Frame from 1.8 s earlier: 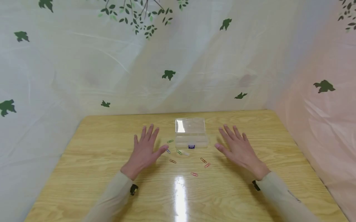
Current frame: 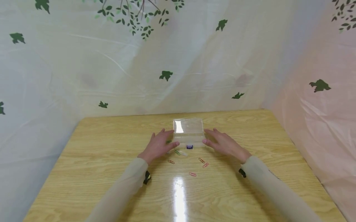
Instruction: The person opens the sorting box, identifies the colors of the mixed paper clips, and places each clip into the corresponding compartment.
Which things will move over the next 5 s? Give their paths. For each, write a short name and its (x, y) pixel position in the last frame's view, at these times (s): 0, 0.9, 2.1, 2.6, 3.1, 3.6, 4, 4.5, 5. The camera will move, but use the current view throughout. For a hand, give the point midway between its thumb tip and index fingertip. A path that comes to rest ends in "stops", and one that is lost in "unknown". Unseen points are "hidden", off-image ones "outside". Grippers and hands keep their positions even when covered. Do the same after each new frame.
pink paper clip: (205, 165) (205, 165) (205, 165) (205, 165) (205, 165) (204, 165) (205, 166) (206, 157) (204, 146)
right hand: (205, 135) (202, 136) (206, 150) (206, 160) (205, 165) (204, 165) (206, 165) (206, 156) (204, 146)

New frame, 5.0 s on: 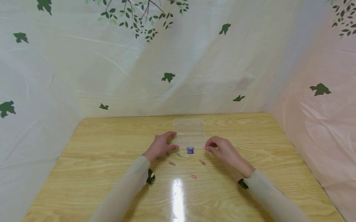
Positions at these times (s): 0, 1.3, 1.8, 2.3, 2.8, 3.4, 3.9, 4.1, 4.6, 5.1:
pink paper clip: (206, 149) (198, 144) stops
right hand: (207, 148) (198, 144) (198, 144) (200, 145) (203, 152) (205, 159) (204, 162) stops

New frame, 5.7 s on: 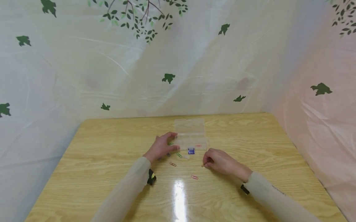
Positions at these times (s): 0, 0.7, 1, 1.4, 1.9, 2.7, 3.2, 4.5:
dark red paper clip: (204, 165) (203, 163) (202, 157) (201, 149) (202, 141) (202, 134) (201, 135) (201, 137)
right hand: (205, 165) (204, 163) (205, 157) (204, 150) (204, 142) (204, 134) (202, 135) (202, 137)

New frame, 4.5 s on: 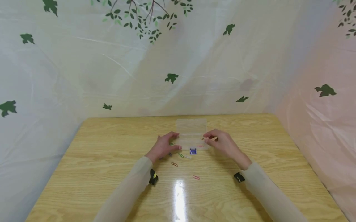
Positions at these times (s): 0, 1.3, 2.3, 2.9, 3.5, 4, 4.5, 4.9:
pink paper clip: (196, 177) (196, 177) (196, 177) (196, 177) (195, 177) (196, 177) (198, 175) (199, 170)
right hand: (205, 139) (197, 165) (196, 176) (195, 177) (196, 177) (197, 176) (198, 172) (199, 168)

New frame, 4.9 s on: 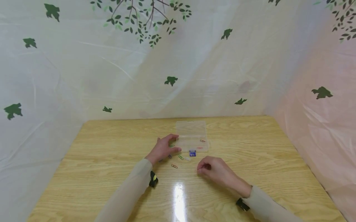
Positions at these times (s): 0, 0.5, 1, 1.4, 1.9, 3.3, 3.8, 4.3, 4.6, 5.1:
pink paper clip: (199, 173) (201, 165) (204, 156) (205, 150) (205, 145) (200, 148) stops
right hand: (199, 171) (201, 165) (205, 156) (207, 150) (206, 146) (201, 147) (208, 138) (205, 141) stops

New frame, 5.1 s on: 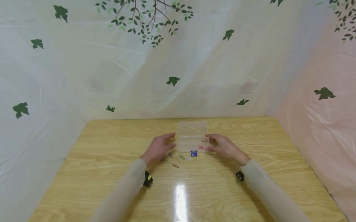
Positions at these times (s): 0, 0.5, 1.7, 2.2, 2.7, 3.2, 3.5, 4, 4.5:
green paper clip: (174, 146) (174, 146) (173, 146) (174, 146) (173, 147) (175, 145) (176, 146) (181, 146) (186, 146)
left hand: (176, 139) (167, 137) (174, 146) (174, 147) (173, 147) (175, 146) (177, 146) (181, 146) (185, 146)

